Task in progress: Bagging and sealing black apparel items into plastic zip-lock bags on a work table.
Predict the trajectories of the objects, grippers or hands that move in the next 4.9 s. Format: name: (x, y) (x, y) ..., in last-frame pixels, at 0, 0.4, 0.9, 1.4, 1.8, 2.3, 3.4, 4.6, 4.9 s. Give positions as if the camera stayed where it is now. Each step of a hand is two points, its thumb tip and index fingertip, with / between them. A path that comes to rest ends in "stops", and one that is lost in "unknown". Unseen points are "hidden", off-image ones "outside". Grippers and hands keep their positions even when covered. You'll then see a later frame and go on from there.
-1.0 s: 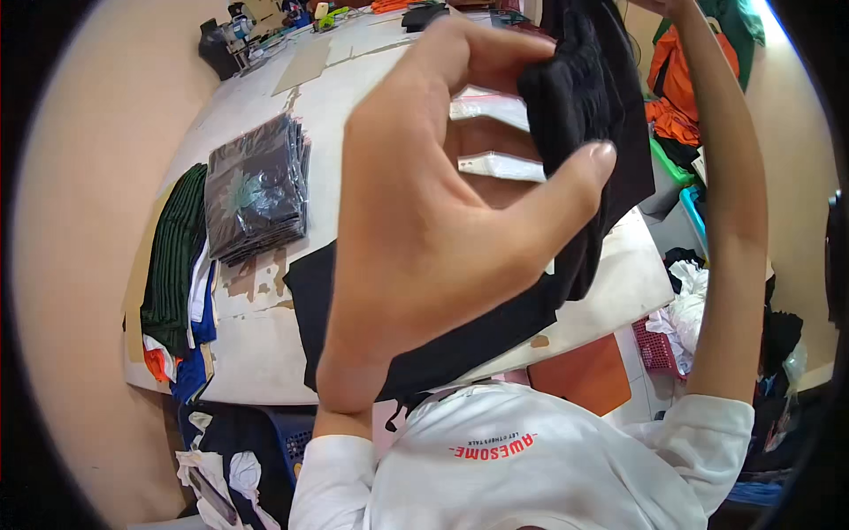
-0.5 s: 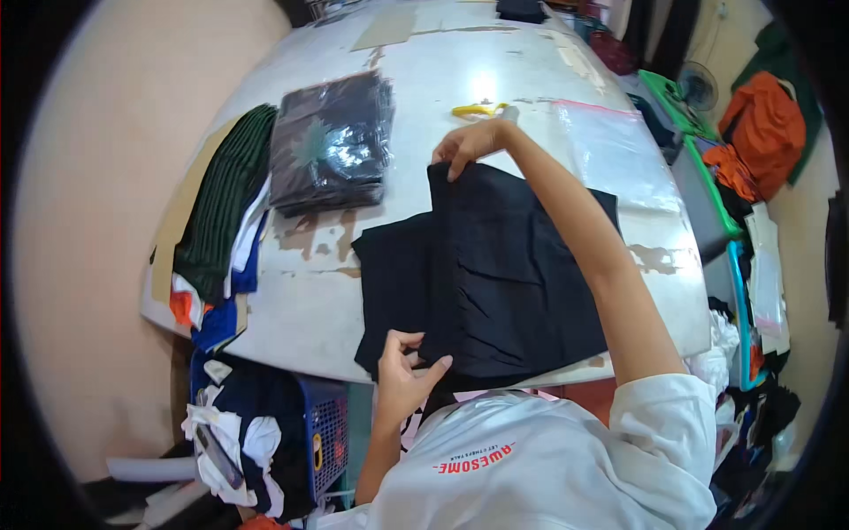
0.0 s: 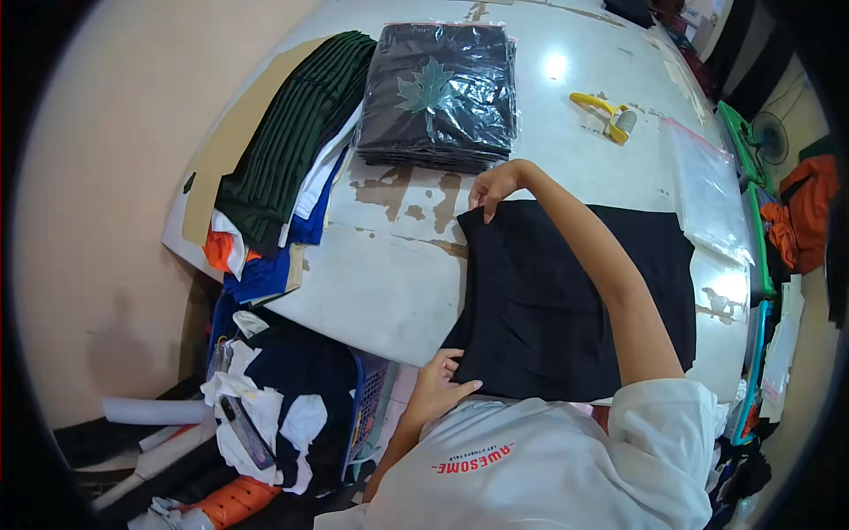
left hand: (479, 384)/(463, 354) (453, 373)/(444, 351) (456, 321)/(451, 308) (454, 306)/(450, 301) (461, 299)/(451, 290) (464, 297)/(445, 288) (592, 335)/(583, 298) (527, 243)/(498, 211) (510, 253)/(497, 217)
right hand: (488, 222)/(475, 222) (470, 219)/(460, 214) (663, 285)/(667, 274) (659, 287)/(675, 290) (673, 289)/(680, 291) (675, 331)/(682, 314) (606, 337)/(614, 309) (639, 237)/(648, 218) (643, 239)/(652, 221)

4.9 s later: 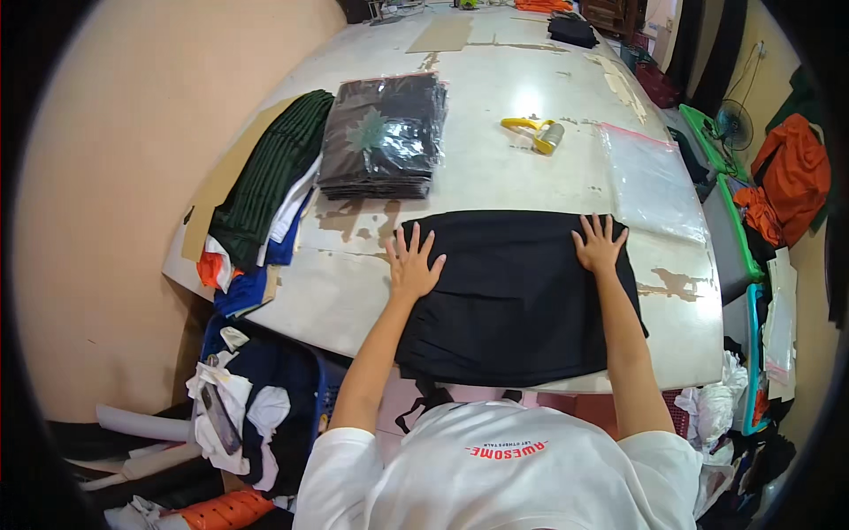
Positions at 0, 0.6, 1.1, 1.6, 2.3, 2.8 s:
bagged black garment with green leaf print: (383, 130) (383, 130) (381, 131) (381, 136) (378, 151) (415, 166)
left hand: (444, 259)/(429, 230) (342, 207)/(322, 201) (331, 172)/(325, 175) (325, 173)/(323, 175) (323, 157)/(325, 160) (305, 141)/(315, 144)
right hand: (576, 234)/(586, 216) (507, 197)/(530, 189) (427, 173)/(442, 174) (440, 173)/(459, 179) (433, 152)/(436, 158) (534, 123)/(530, 129)

